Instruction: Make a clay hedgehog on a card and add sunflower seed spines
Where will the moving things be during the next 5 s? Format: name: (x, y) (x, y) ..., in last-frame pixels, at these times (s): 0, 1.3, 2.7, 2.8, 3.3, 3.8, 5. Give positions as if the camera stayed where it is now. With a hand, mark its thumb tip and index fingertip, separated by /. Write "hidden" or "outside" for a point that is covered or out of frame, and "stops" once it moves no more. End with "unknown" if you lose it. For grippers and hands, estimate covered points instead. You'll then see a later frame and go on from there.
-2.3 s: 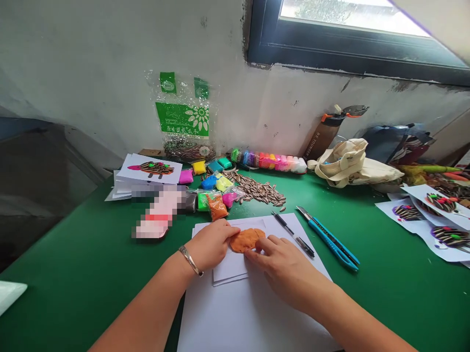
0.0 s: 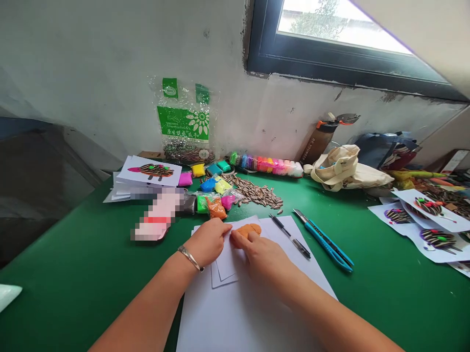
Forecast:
flattened orange clay: (246, 234) (243, 239) stops
blank white card: (224, 283) (246, 277) (243, 282) stops
left hand: (222, 234)/(231, 238) (226, 236)/(241, 238) (233, 239)/(245, 240) (232, 239)/(245, 241) (230, 244)/(244, 244) (227, 247)/(246, 238) (231, 242)/(245, 240)
right hand: (253, 254)/(235, 239) (266, 234)/(254, 218) (261, 242)/(254, 246) (261, 242)/(255, 246) (261, 244)/(253, 246) (269, 247)/(253, 247) (262, 247)/(249, 242)

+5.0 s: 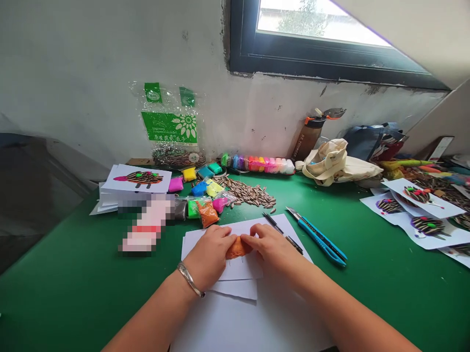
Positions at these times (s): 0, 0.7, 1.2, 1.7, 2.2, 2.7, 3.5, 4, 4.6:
left hand: (224, 247)/(239, 243) (219, 246)/(233, 246) (218, 249)/(235, 245) (218, 244)/(233, 241) (221, 244)/(235, 243) (235, 246)/(235, 244) (235, 243)/(237, 238) stops
right hand: (256, 250)/(242, 246) (255, 248)/(238, 238) (249, 252)/(236, 243) (250, 249)/(236, 242) (267, 255)/(237, 249) (270, 253)/(246, 251) (272, 257)/(246, 251) (270, 257)/(242, 249) (265, 255)/(243, 247)

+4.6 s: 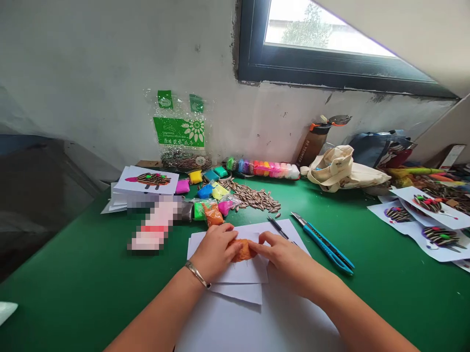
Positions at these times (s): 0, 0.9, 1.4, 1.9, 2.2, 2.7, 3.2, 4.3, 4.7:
flattened orange clay: (242, 250) (235, 250) (231, 249) (232, 249) (232, 249) (236, 248) stops
white card with hedgehog sketch: (239, 262) (233, 262) (227, 262) (228, 262) (228, 262) (232, 261) stops
left hand: (240, 243)/(241, 243) (222, 236)/(234, 231) (218, 233)/(230, 229) (221, 233)/(231, 231) (222, 236)/(232, 240) (221, 239)/(233, 242) (220, 239)/(232, 242) (223, 236)/(233, 239) (222, 236)/(234, 239)
right hand: (269, 259)/(247, 250) (239, 277)/(231, 251) (228, 270)/(227, 248) (231, 264)/(229, 244) (233, 263)/(230, 241) (237, 258)/(235, 241) (239, 255)/(236, 241) (243, 253)/(238, 242) (247, 253)/(241, 243)

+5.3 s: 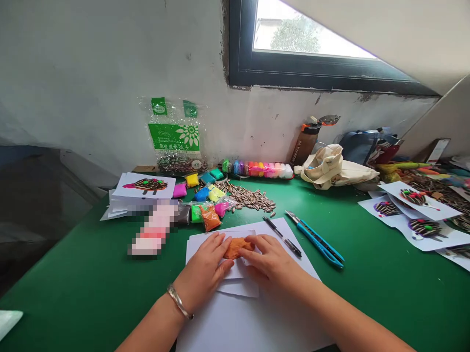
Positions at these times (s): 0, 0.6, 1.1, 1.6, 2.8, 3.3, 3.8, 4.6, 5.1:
left hand: (231, 259)/(233, 240) (233, 277)/(242, 257) (233, 277)/(236, 253) stops
right hand: (253, 264)/(239, 255) (253, 270)/(241, 257) (247, 273)/(237, 255) (244, 266)/(238, 249) (245, 262)/(244, 238) (257, 252)/(250, 236) (260, 255)/(251, 252) stops

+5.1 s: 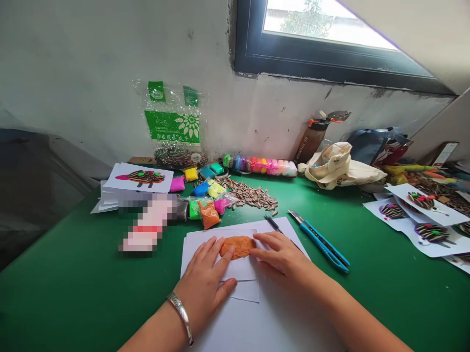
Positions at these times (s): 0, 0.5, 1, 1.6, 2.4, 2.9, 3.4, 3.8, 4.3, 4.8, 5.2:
flattened orange clay: (238, 246) (237, 246) (237, 246) (236, 246) (232, 247) (228, 248) (230, 250) (230, 247) (233, 247) stops
left hand: (229, 276)/(234, 250) (229, 275)/(233, 250) (229, 276)/(234, 250) (229, 276)/(234, 250) (210, 255)/(222, 243) (207, 257)/(220, 244) (208, 258)/(221, 246) (210, 260)/(222, 246) stops
right hand: (262, 259)/(249, 255) (258, 262)/(247, 259) (255, 266)/(245, 259) (248, 273)/(238, 259) (235, 280)/(223, 252) (226, 278)/(218, 249) (224, 277)/(219, 247) (231, 284)/(220, 258) (237, 285)/(225, 259) (244, 284)/(231, 259) (244, 281)/(232, 256)

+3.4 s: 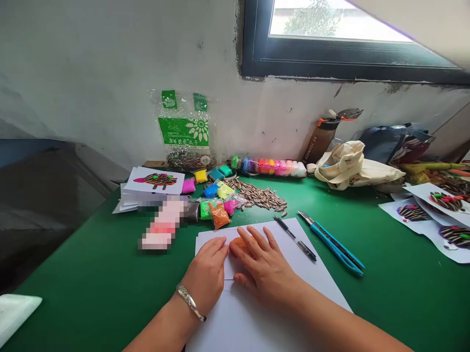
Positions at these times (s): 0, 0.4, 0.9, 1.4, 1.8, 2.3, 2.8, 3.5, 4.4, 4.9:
right hand: (236, 275)/(231, 246) (243, 282)/(231, 257) (249, 283)/(237, 258) (255, 283)/(242, 258) (255, 280)/(243, 256) (258, 277)/(246, 254) (259, 276)/(249, 250) (241, 281)/(232, 248) (231, 259)/(229, 248) (238, 257)/(236, 245)

